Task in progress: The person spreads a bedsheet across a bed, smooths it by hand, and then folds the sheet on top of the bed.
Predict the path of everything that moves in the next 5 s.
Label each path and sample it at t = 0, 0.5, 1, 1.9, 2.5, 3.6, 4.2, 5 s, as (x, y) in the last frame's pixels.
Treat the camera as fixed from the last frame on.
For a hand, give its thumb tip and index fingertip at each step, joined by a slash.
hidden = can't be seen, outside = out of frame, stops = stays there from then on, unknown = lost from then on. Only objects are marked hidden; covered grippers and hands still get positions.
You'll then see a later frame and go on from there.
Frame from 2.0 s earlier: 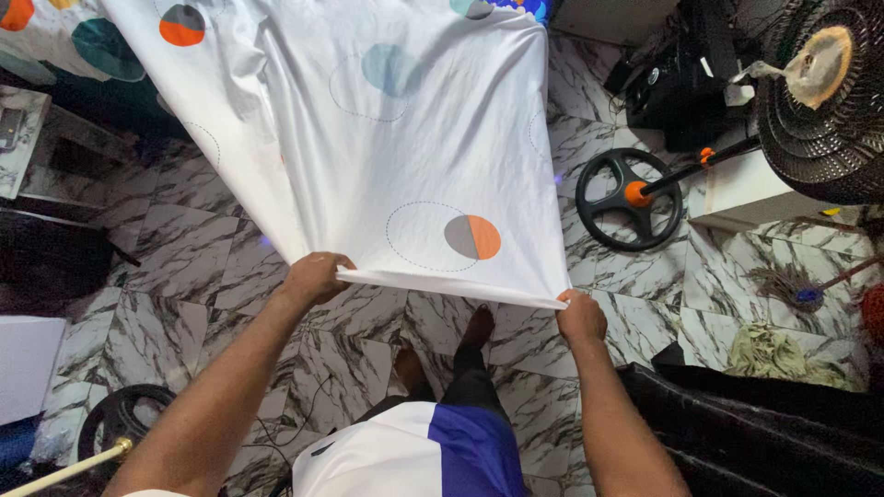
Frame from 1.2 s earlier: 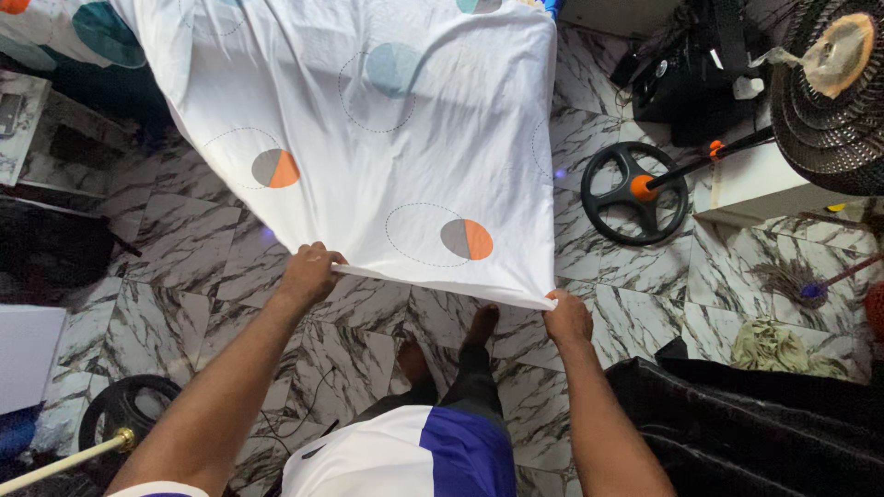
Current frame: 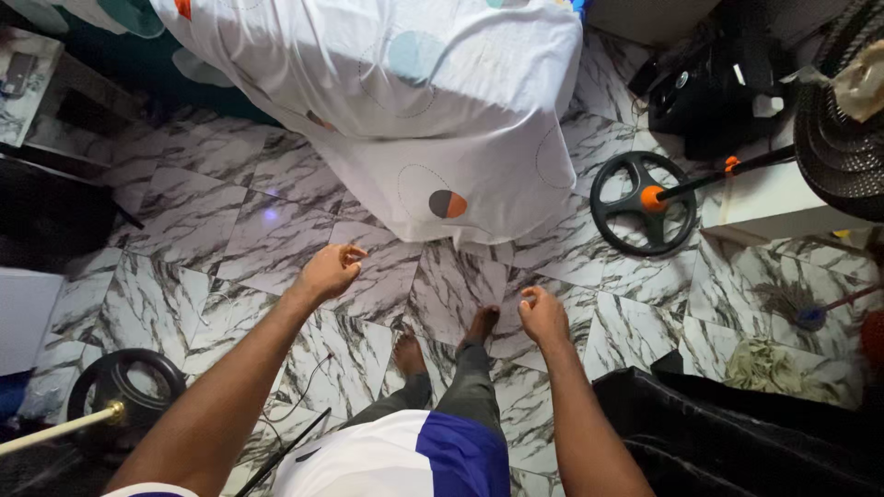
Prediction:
left hand: (358, 267)/(363, 255) (315, 232)/(326, 215) (96, 267)/(141, 233) outside outside outside outside outside
right hand: (522, 302)/(525, 292) (506, 267)/(502, 254) (443, 237)/(424, 218) (18, 154)/(15, 154) outside outside outside outside

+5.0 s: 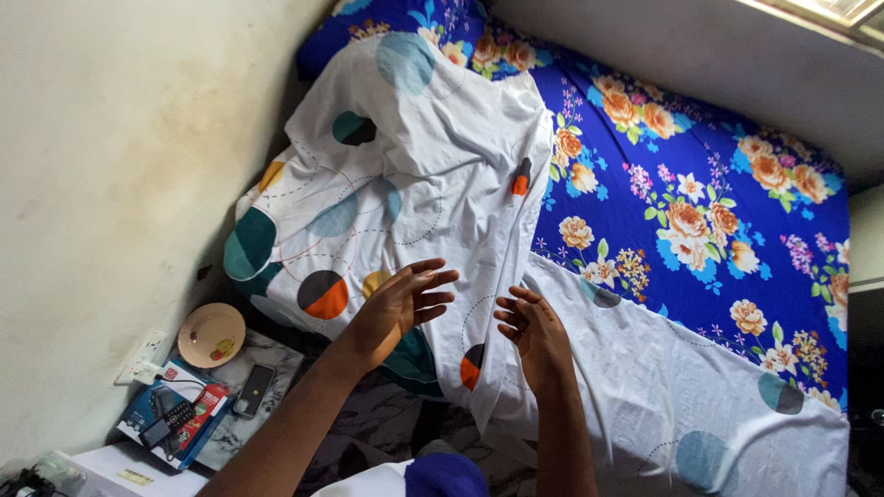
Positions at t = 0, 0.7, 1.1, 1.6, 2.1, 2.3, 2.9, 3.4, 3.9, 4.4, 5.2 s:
white bedsheet with colored circles: (477, 248) (477, 248) (477, 248) (458, 221) (455, 205) (455, 217) (471, 216) (451, 222) (462, 221) (467, 231) (454, 238)
left hand: (423, 273)/(443, 265) (450, 207)/(457, 207) (438, 204)/(445, 207) (444, 220)/(446, 222) (458, 226)/(454, 218) (448, 246)/(449, 238) (411, 288)/(413, 297) (369, 228)/(383, 231) (382, 247)/(395, 240) (376, 259)/(390, 253) (376, 264)/(353, 237)
right hand: (524, 302)/(512, 292) (490, 242)/(489, 241) (481, 235)/(485, 232) (480, 224)/(489, 219) (458, 252)/(450, 251) (476, 239)/(468, 240) (488, 206)/(483, 208) (384, 247)/(375, 245) (421, 238)/(413, 244) (423, 246)/(415, 254) (336, 232)/(332, 219)

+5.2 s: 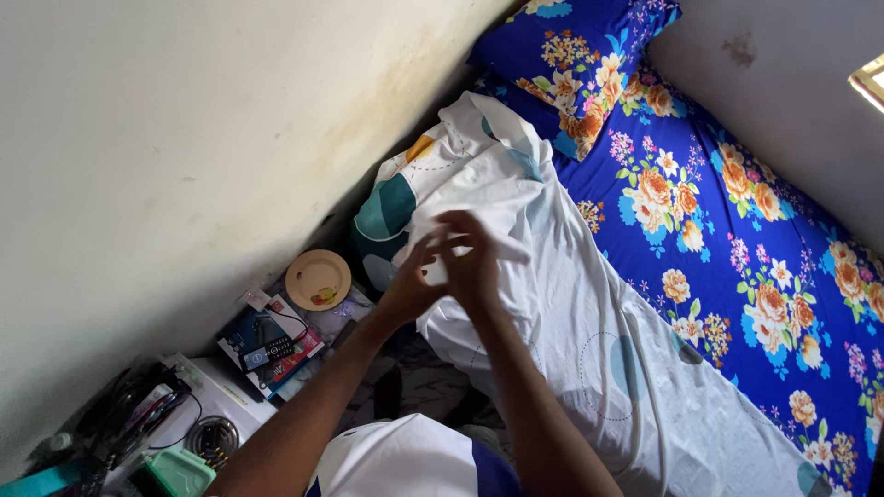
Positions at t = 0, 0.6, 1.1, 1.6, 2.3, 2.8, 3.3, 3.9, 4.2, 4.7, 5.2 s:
white bedsheet with colored circles: (539, 283) (491, 268) (437, 209) (384, 167) (363, 157) (366, 162) (377, 167) (388, 172) (384, 175) (394, 179) (418, 210)
left hand: (456, 282)/(440, 243) (327, 250)/(341, 246) (268, 221)/(274, 212) (262, 172)/(271, 168) (278, 175)/(266, 161) (271, 133)/(231, 104) (245, 128)/(239, 118) (281, 159)/(269, 151) (272, 166)/(259, 166) (269, 176)/(261, 176) (263, 178)/(255, 177)
right hand: (439, 241)/(440, 226) (407, 278)/(408, 266) (358, 230)/(379, 221) (314, 137)/(319, 142) (280, 117)/(283, 106) (299, 165)/(301, 127) (310, 171)/(304, 129) (312, 172)/(305, 131) (310, 170)/(305, 133) (326, 206)/(341, 197) (344, 232)/(346, 228)

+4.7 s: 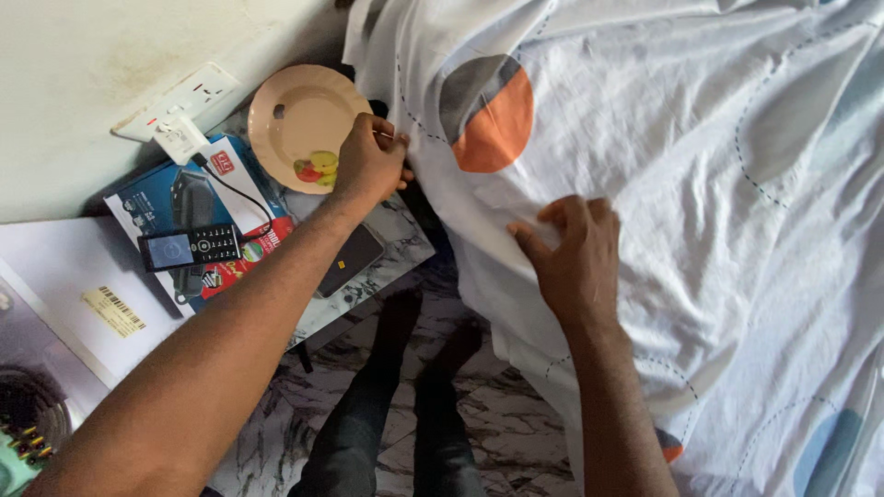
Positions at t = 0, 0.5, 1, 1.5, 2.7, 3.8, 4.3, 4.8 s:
white bedsheet with colored circles: (663, 207) (658, 250) (664, 263) (708, 258) (720, 231) (679, 205) (702, 181) (708, 182)
left hand: (405, 135)/(390, 131) (390, 131)/(377, 126) (377, 131)/(358, 107) (516, 138)/(485, 116) (758, 78)/outside unknown
right hand: (515, 232)/(544, 219) (513, 257)/(518, 250) (455, 265)/(460, 261) (673, 294)/(731, 292) (875, 214)/outside outside (850, 267)/(854, 265) (869, 252)/(876, 256)

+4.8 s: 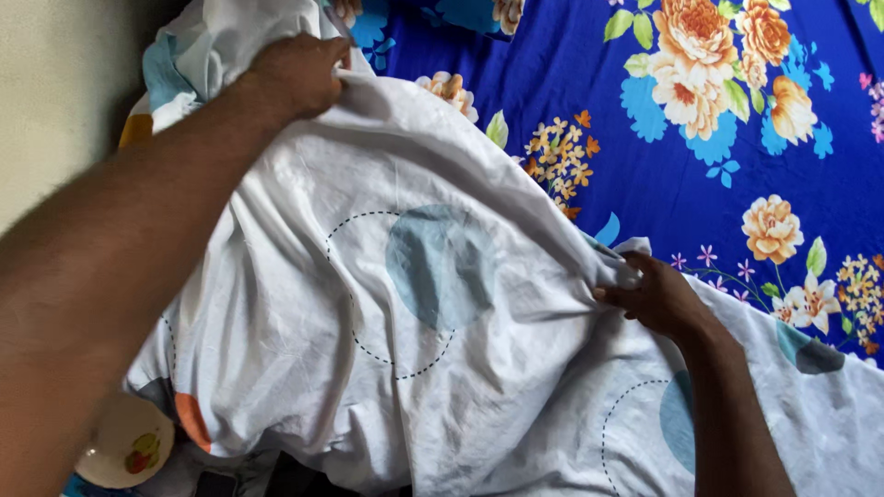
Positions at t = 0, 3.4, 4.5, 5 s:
white bedsheet with colored circles: (442, 304) (488, 207) (488, 282) (512, 267)
right hand: (606, 280)/(618, 266) (511, 187)/(518, 155) (394, 307)/(410, 306) (385, 321)/(406, 310)

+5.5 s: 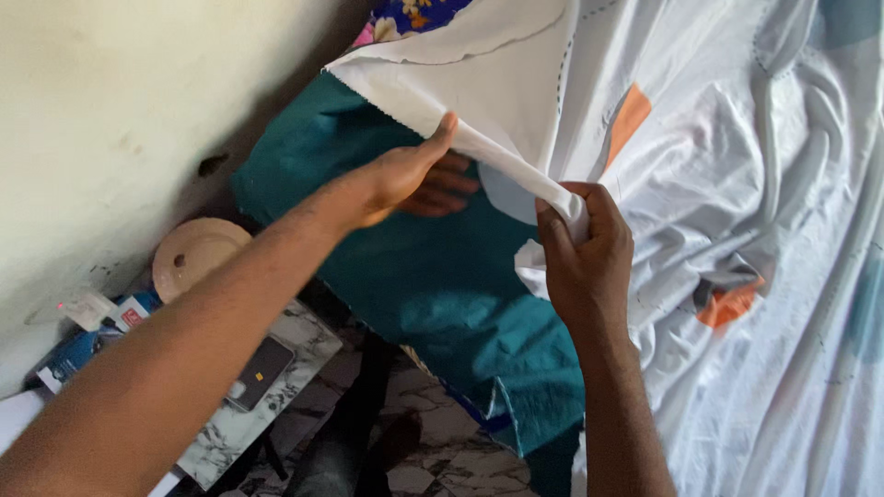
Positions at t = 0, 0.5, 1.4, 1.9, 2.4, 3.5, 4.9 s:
white bedsheet with colored circles: (677, 221) (645, 186) (546, 189) (600, 225) (651, 254) (723, 312) (684, 307)
left hand: (441, 119)/(452, 160) (283, 5)/(310, 7) (200, 133)/(226, 144) (308, 247)/(321, 255) (571, 313)/(561, 308) (569, 300)/(544, 300) (455, 194)/(449, 185)
right hand: (539, 207)/(548, 200) (643, 238)/(639, 223) (478, 302)/(474, 295) (511, 313)/(509, 301) (624, 357)/(639, 346) (782, 412)/(753, 414) (726, 439)/(702, 441)

